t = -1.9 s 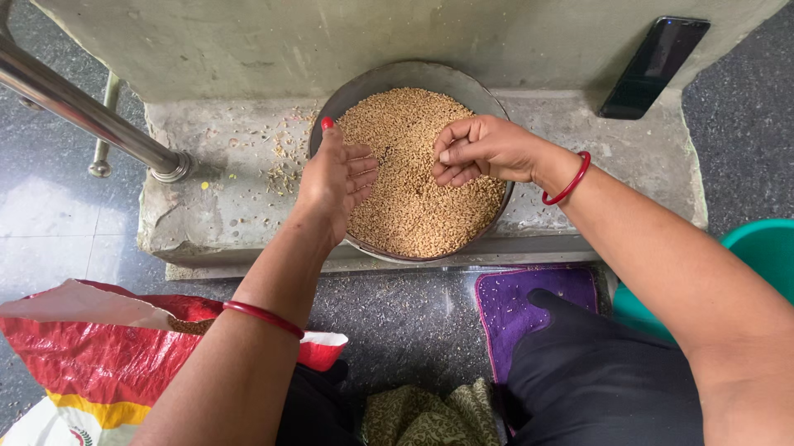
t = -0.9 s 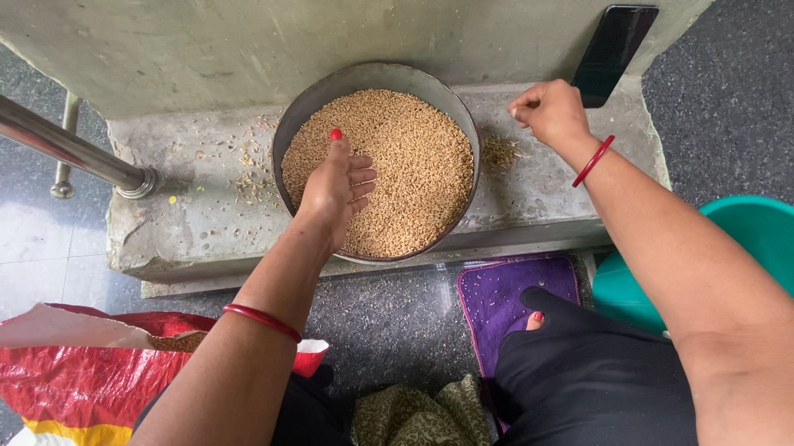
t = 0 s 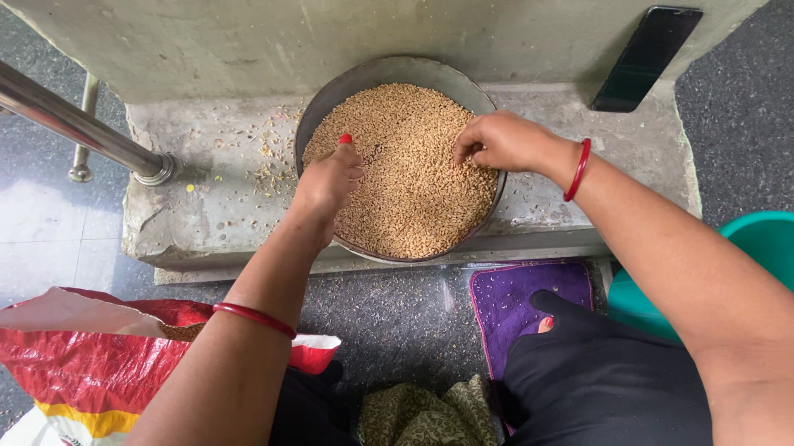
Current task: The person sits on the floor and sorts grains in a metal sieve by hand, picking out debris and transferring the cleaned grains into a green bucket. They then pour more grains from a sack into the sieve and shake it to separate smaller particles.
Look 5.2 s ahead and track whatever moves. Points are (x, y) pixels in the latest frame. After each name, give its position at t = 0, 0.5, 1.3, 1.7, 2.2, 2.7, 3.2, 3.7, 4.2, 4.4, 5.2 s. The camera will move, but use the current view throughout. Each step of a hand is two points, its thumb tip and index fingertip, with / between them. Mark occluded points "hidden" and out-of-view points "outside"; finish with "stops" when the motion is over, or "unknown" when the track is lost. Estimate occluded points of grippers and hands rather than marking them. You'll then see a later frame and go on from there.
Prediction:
left hand: (348, 149)/(361, 160) (341, 148)/(354, 162) (323, 138)/(327, 146) (313, 136)/(313, 155) (295, 136)/(297, 151) (297, 136)/(302, 151) (309, 135)/(312, 149) (306, 135)/(311, 151) (305, 136)/(308, 152) (305, 133)/(306, 151) (303, 132)/(303, 148)
right hand: (474, 162)/(460, 160) (456, 206)/(446, 203) (460, 142)/(446, 133) (458, 128)/(438, 108) (396, 156)/(395, 139) (367, 249)/(353, 241) (473, 146)/(441, 160) (461, 112)/(443, 104) (386, 168)/(390, 162) (379, 232)/(372, 233) (462, 137)/(440, 139)

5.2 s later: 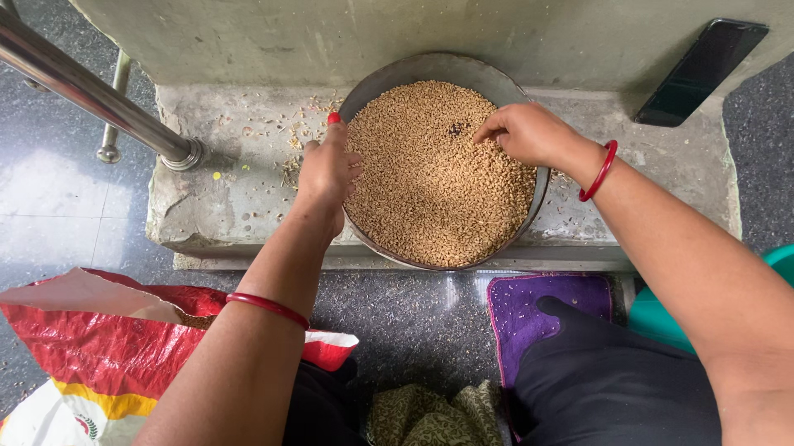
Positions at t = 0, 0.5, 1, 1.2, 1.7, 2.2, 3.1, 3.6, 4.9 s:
left hand: (336, 126)/(332, 141) (328, 127)/(334, 140) (330, 127)/(337, 142) (335, 125)/(342, 139) (317, 127)/(336, 146) (323, 126)/(336, 142) (324, 127)/(333, 142) (323, 127)/(337, 142) (374, 131)/(380, 142)
right hand: (498, 140)/(474, 140) (465, 122)/(465, 91) (417, 171)/(412, 169) (422, 168)/(411, 167) (413, 142)/(415, 118) (430, 237)/(408, 241) (444, 156)/(436, 152) (410, 183)/(400, 177) (462, 159)/(450, 160)

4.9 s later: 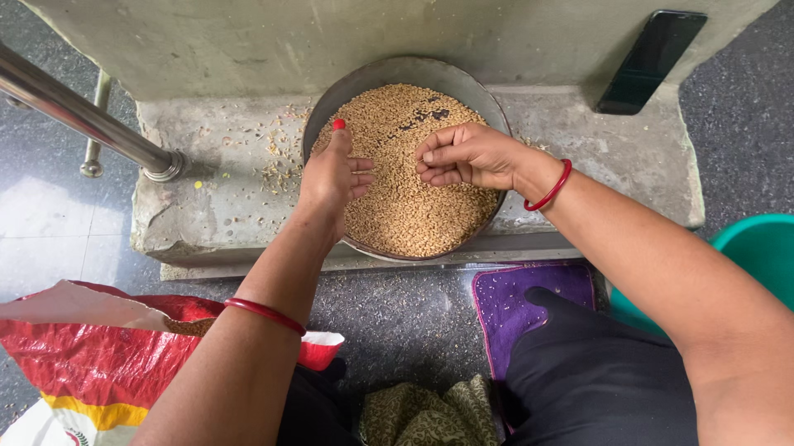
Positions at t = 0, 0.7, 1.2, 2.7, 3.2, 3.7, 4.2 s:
left hand: (342, 132)/(351, 144) (371, 138)/(385, 158) (372, 136)/(382, 152) (398, 144)/(408, 158) (336, 116)/(355, 132) (310, 131)/(319, 142) (304, 136)/(305, 150)
right hand: (428, 154)/(418, 156) (446, 173)/(442, 168) (428, 197)/(422, 192) (531, 130)/(528, 123) (483, 118)/(472, 111) (456, 119)/(440, 111) (410, 126)/(424, 84)

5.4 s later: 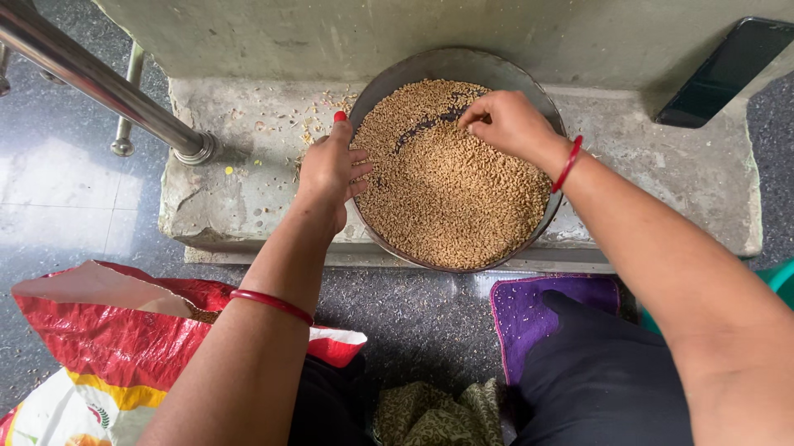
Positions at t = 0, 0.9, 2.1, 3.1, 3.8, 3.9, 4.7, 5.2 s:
right hand: (469, 130)/(461, 125) (421, 125)/(414, 117) (435, 109)/(438, 107) (443, 113)/(430, 114) (458, 119)/(424, 119) (461, 125)/(420, 128) (407, 141)/(405, 137) (410, 139)/(414, 143)

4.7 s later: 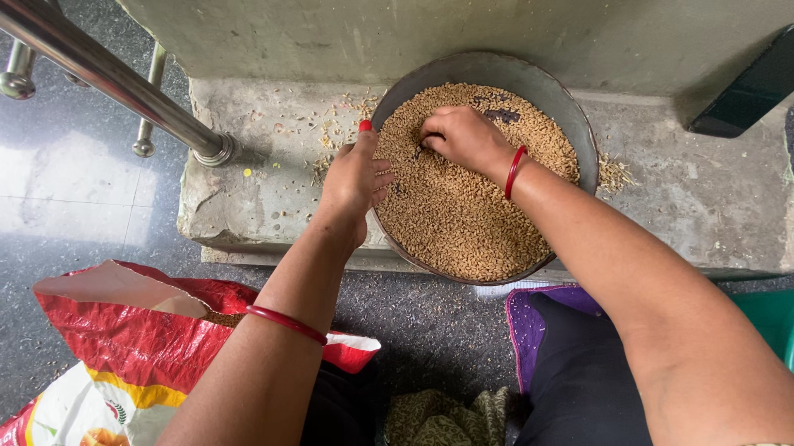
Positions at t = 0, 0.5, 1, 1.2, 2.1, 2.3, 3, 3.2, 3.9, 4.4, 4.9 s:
left hand: (368, 133)/(371, 143) (371, 133)/(373, 146) (371, 132)/(374, 146) (373, 134)/(374, 146) (443, 143)/(449, 149) (439, 137)/(445, 146) (368, 122)/(370, 136) (359, 127)/(363, 143) (345, 134)/(355, 156) (354, 131)/(360, 144) (354, 130)/(368, 142)
right hand: (426, 144)/(424, 139) (429, 141)/(432, 145) (427, 135)/(428, 138) (435, 137)/(434, 136) (636, 133)/(637, 128) (638, 121)/(643, 117) (515, 137)/(496, 129) (513, 117)/(504, 93) (402, 217)/(382, 197) (531, 159)/(493, 168) (462, 124)/(438, 108)

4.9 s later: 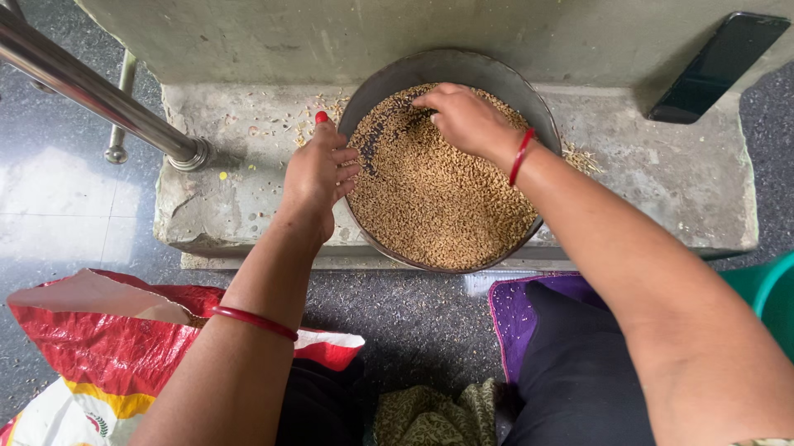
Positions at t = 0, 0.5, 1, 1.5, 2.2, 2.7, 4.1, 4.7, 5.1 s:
right hand: (437, 119)/(414, 104) (435, 103)/(406, 110) (426, 105)/(403, 109) (412, 117)/(403, 113) (418, 118)/(415, 121) (412, 119)/(416, 114) (355, 89)/(358, 88) (418, 109)/(402, 105) (432, 115)/(399, 118)

